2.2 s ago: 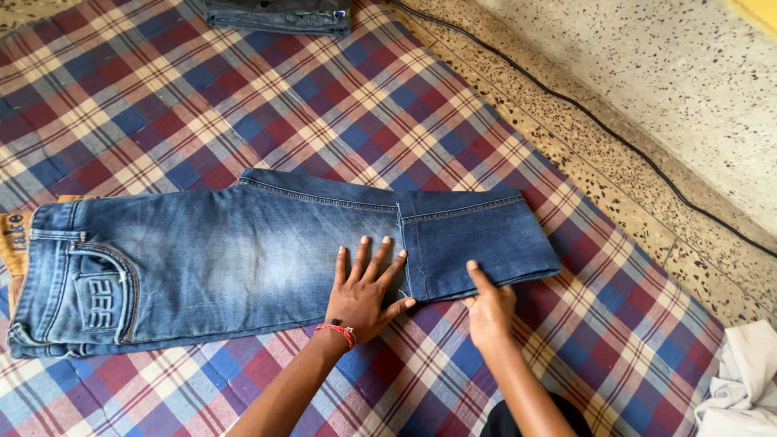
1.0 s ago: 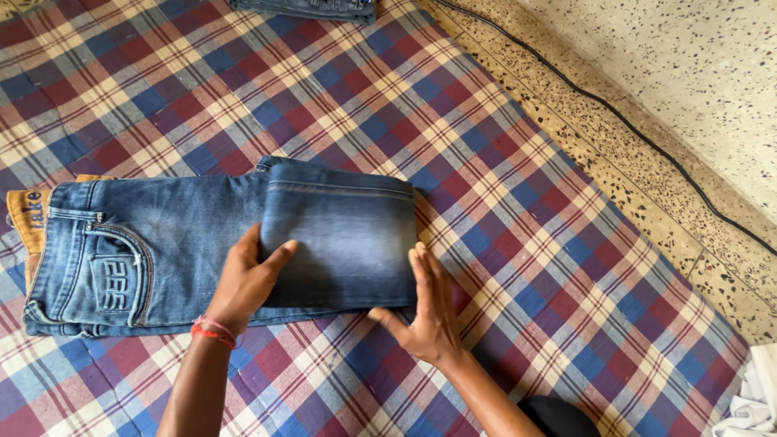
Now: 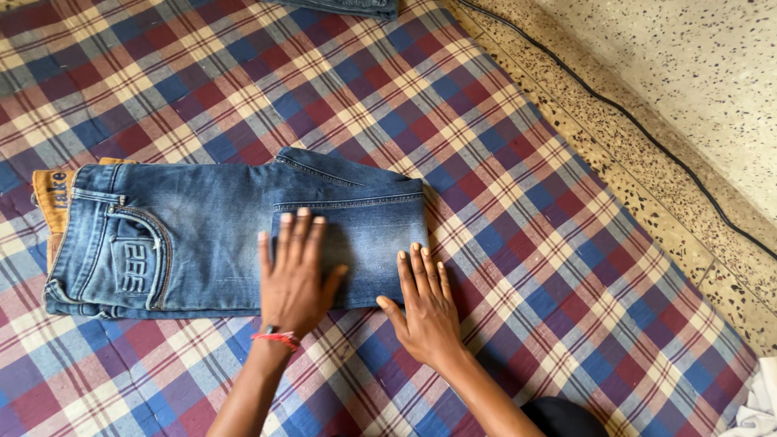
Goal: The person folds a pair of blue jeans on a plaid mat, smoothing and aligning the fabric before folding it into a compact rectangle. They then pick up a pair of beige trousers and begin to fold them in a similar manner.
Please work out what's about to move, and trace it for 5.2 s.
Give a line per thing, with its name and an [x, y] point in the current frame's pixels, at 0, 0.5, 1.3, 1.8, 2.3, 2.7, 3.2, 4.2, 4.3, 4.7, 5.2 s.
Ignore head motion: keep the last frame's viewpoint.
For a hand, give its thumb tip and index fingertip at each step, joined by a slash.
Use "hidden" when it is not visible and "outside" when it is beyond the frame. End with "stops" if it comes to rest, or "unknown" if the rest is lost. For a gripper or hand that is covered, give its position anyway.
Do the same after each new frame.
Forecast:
left hand: [345, 263]/[318, 214] [358, 267]/[336, 219] [375, 253]/[377, 205] [331, 227]/[286, 189] [305, 280]/[283, 233] [297, 281]/[284, 237] [293, 284]/[281, 239] [293, 286]/[277, 234] [292, 286]/[279, 235] [290, 283]/[278, 233] [289, 278]/[276, 232]
right hand: [381, 297]/[405, 251] [360, 236]/[397, 197] [382, 205]/[396, 182] [385, 209]/[397, 185] [382, 207]/[400, 180] [297, 238]/[312, 198] [302, 276]/[299, 237] [293, 256]/[287, 215] [308, 241]/[311, 203] [372, 237]/[394, 201] [388, 257]/[389, 229]

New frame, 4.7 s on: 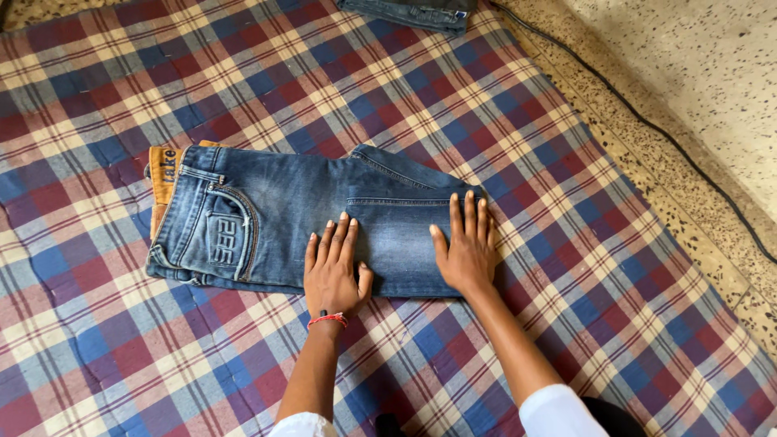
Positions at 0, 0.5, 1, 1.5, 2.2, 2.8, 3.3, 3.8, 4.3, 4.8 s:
blue jeans with orange inner waistband: [321, 222] [321, 222] [321, 222] [321, 222] [321, 222] [313, 241] [303, 238] [306, 237] [303, 235] [311, 231]
left hand: [360, 265]/[352, 218] [360, 260]/[351, 217] [456, 271]/[440, 238] [434, 238]/[420, 195] [391, 207]/[341, 155] [380, 197]/[345, 165] [348, 198]/[357, 176] [369, 186]/[349, 189] [380, 213]/[366, 178] [381, 220]/[366, 183]
right hand: [434, 228]/[457, 194] [451, 248]/[453, 221] [447, 246]/[447, 221] [432, 246]/[453, 212] [429, 231]/[456, 200] [439, 209]/[476, 193] [433, 210]/[437, 183] [436, 211]/[435, 197] [433, 208]/[430, 185] [383, 212]/[378, 181]

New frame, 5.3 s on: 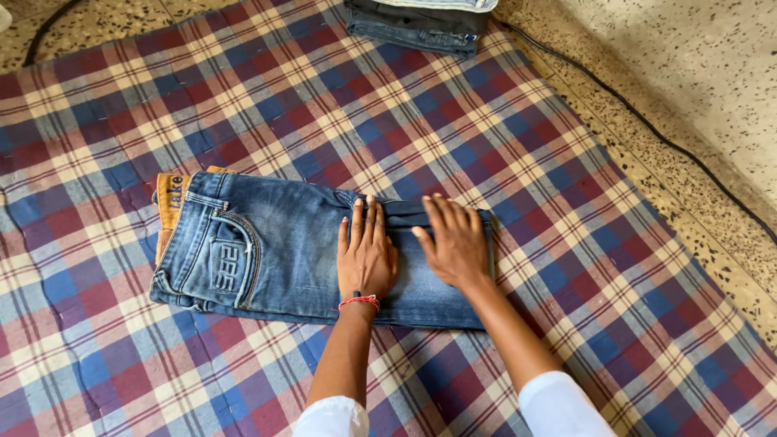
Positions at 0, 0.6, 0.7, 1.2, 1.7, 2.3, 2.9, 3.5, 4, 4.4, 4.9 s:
left hand: [387, 242]/[375, 203] [388, 239]/[375, 200] [389, 239]/[376, 201] [386, 235]/[364, 197] [389, 236]/[366, 197] [389, 235]/[374, 200] [385, 233]/[374, 202] [383, 233]/[373, 203] [375, 230]/[371, 198] [375, 228]/[356, 194] [279, 229]/[235, 192]
right hand: [417, 227]/[430, 195] [402, 231]/[401, 199] [398, 231]/[395, 201] [405, 224]/[419, 201] [403, 224]/[417, 200] [394, 230]/[389, 198] [421, 208]/[430, 195] [437, 224]/[448, 201] [379, 237]/[380, 203] stops

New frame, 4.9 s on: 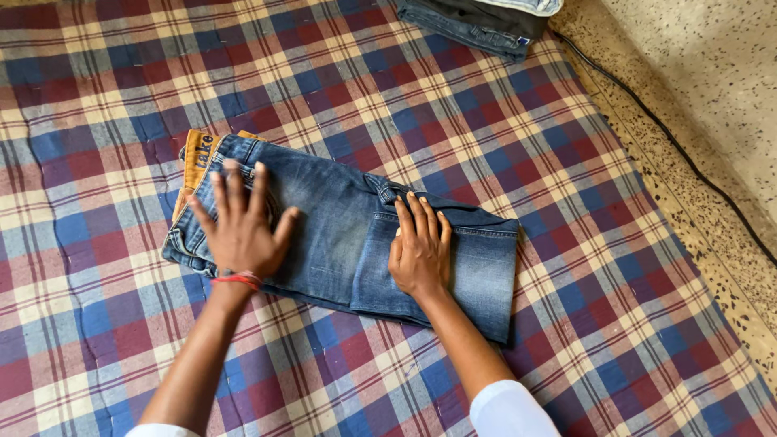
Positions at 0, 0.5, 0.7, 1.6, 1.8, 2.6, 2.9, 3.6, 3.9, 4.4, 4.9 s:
blue jeans with orange inner waistband: [342, 237] [342, 237] [342, 238] [423, 261] [426, 267] [425, 277] [429, 267] [427, 254] stops
left hand: [297, 210]/[259, 165] [255, 179]/[176, 158] [214, 183]/[170, 198] [498, 298]/[488, 263] [500, 305]/[488, 269] [519, 378]/[516, 340] [496, 339]/[502, 321] [491, 279]/[482, 217] [478, 257]/[495, 230] [487, 245]/[506, 239] [478, 262]/[475, 260]
right hand: [400, 234]/[401, 198] [397, 232]/[399, 198] [395, 233]/[397, 198] [396, 288]/[403, 251] [410, 319]/[421, 280] [507, 296]/[502, 293] [507, 284]/[503, 288] [500, 267]/[524, 252] [501, 266]/[517, 255] [501, 265]/[513, 250] [499, 262]/[509, 250]

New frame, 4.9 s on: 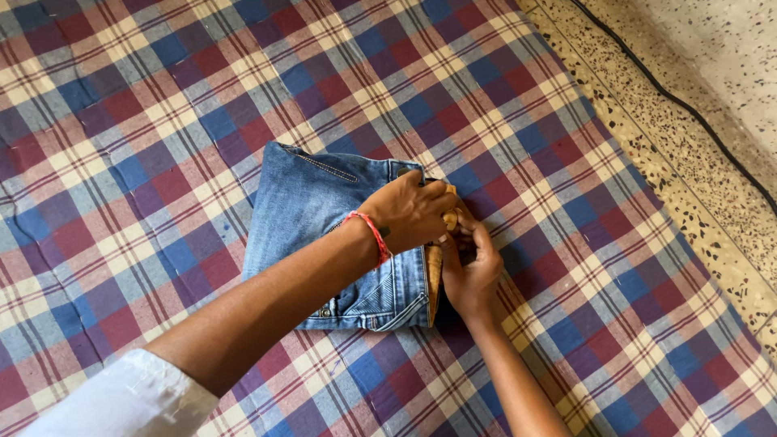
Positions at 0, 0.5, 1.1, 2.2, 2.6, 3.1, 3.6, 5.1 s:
blue jeans with orange inner waistband: [344, 239] [345, 243] [357, 240] [378, 242] stops
left hand: [420, 235]/[417, 233] [411, 238]/[435, 227] [443, 247]/[449, 188] [388, 219]/[361, 161] [387, 200]/[362, 140] [347, 246]/[294, 191] [313, 252]/[292, 205] [381, 206]/[362, 153]
right hand: [439, 234]/[451, 217] [443, 236]/[455, 213] [437, 237]/[439, 208] [394, 206]/[411, 167] [394, 208]/[408, 168] [395, 205]/[411, 165] [312, 243]/[334, 193] [399, 255]/[412, 208]

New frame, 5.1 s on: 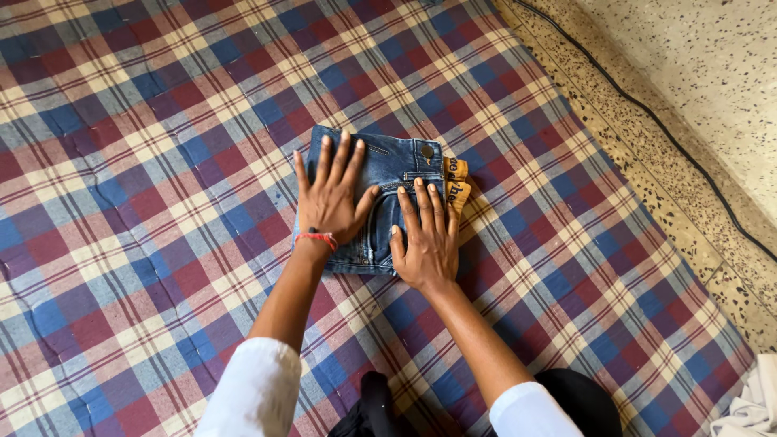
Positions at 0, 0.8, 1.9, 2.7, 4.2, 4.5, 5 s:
left hand: [377, 185]/[359, 139] [349, 178]/[346, 136] [350, 171]/[326, 131] [405, 229]/[380, 181] [357, 176]/[319, 144] [347, 174]/[299, 156] [322, 200]/[296, 206]
right hand: [394, 228]/[404, 186] [358, 182]/[359, 144] [410, 213]/[441, 173] [410, 211]/[442, 172] [414, 202]/[455, 169] [415, 231]/[461, 201] [416, 229]/[473, 210]

